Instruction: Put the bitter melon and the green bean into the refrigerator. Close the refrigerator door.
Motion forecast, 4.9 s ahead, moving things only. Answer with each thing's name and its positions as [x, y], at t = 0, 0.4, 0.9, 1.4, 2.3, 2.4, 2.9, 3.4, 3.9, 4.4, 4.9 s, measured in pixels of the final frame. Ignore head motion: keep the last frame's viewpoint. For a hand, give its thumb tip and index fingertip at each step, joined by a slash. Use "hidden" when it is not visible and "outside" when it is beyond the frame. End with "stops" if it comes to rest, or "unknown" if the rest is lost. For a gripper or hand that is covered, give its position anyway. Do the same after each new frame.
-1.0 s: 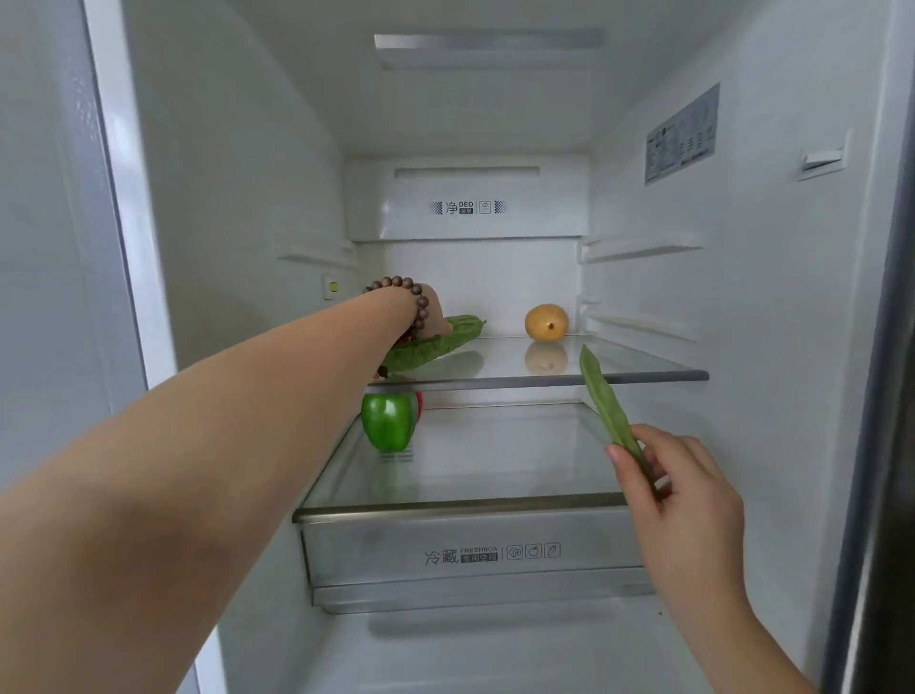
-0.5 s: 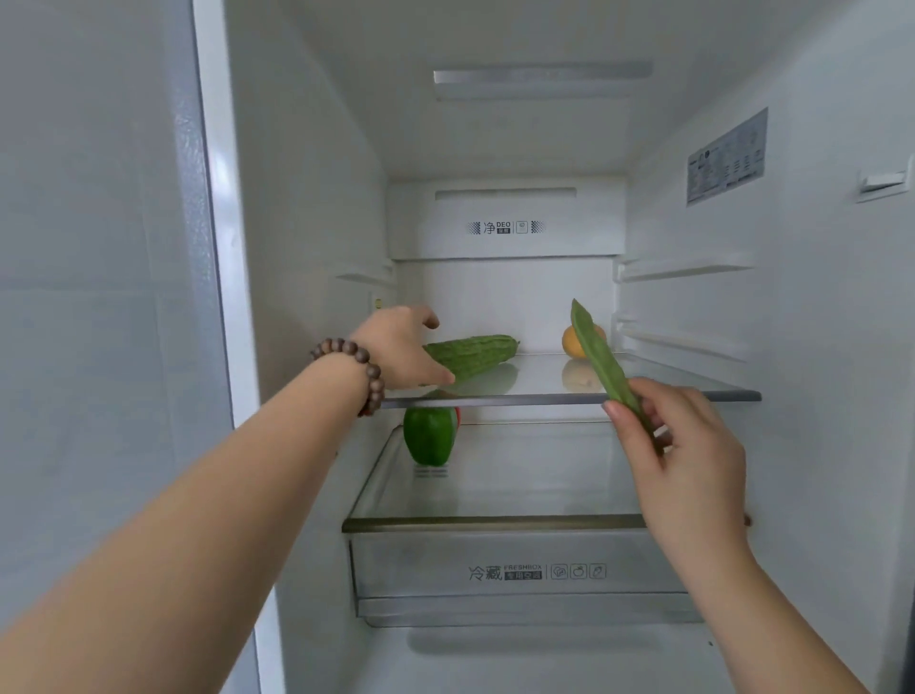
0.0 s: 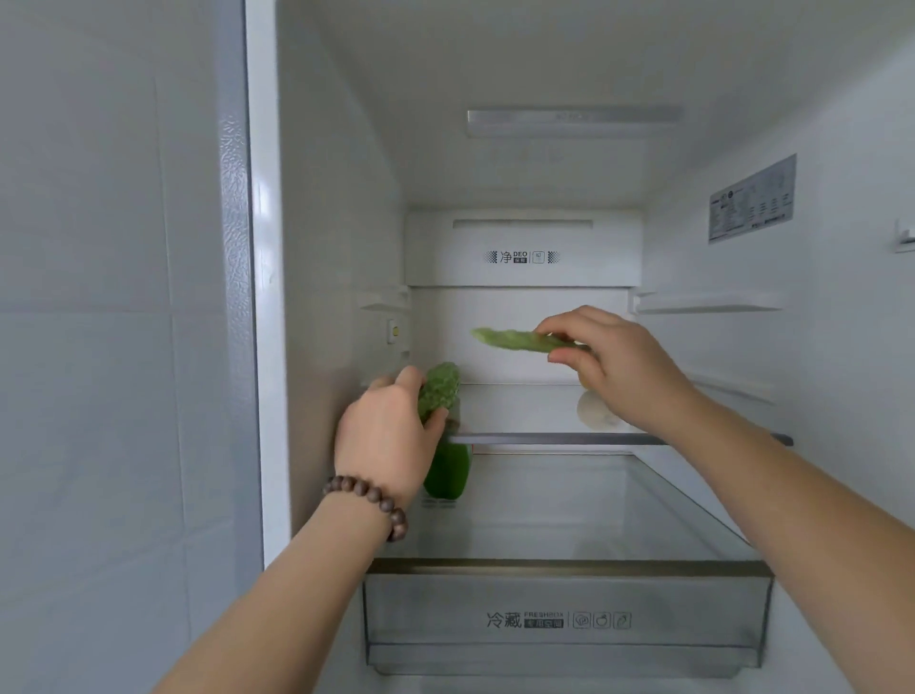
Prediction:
flat green bean pod: [529, 341] [509, 405] [485, 410] [470, 399] [480, 404] stops
left hand: [443, 399]/[423, 380] [441, 422]/[427, 382] [447, 416]/[433, 368] [435, 424]/[429, 383] [461, 486]/[414, 407] [462, 511]/[416, 429] outside unknown
right hand: [552, 350]/[538, 337] [522, 388]/[499, 390] [487, 405]/[473, 372] [488, 417]/[502, 439] [524, 473]/[545, 418] [538, 497]/[558, 437] outside unknown

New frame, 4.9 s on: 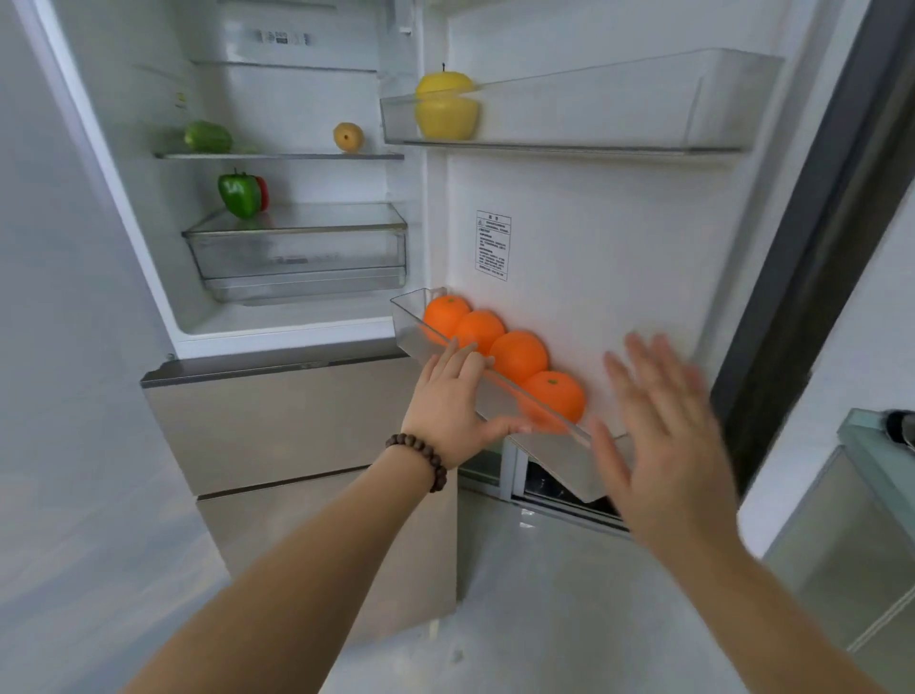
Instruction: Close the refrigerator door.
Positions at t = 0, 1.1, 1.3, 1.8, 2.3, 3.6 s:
steel refrigerator door: [600, 236] [419, 260] [344, 241] [265, 210] [234, 199] [206, 223]
left hand: [530, 423]/[492, 361] [232, 582]/[151, 430] [233, 548]/[137, 426] [123, 425]/[30, 366] [112, 388]/[21, 356] [71, 436]/[27, 405]
right hand: [594, 410]/[613, 352] [189, 402]/[159, 304] [102, 381]/[63, 295] [78, 356]/[43, 290] [147, 339]/[110, 281] [162, 397]/[159, 352]

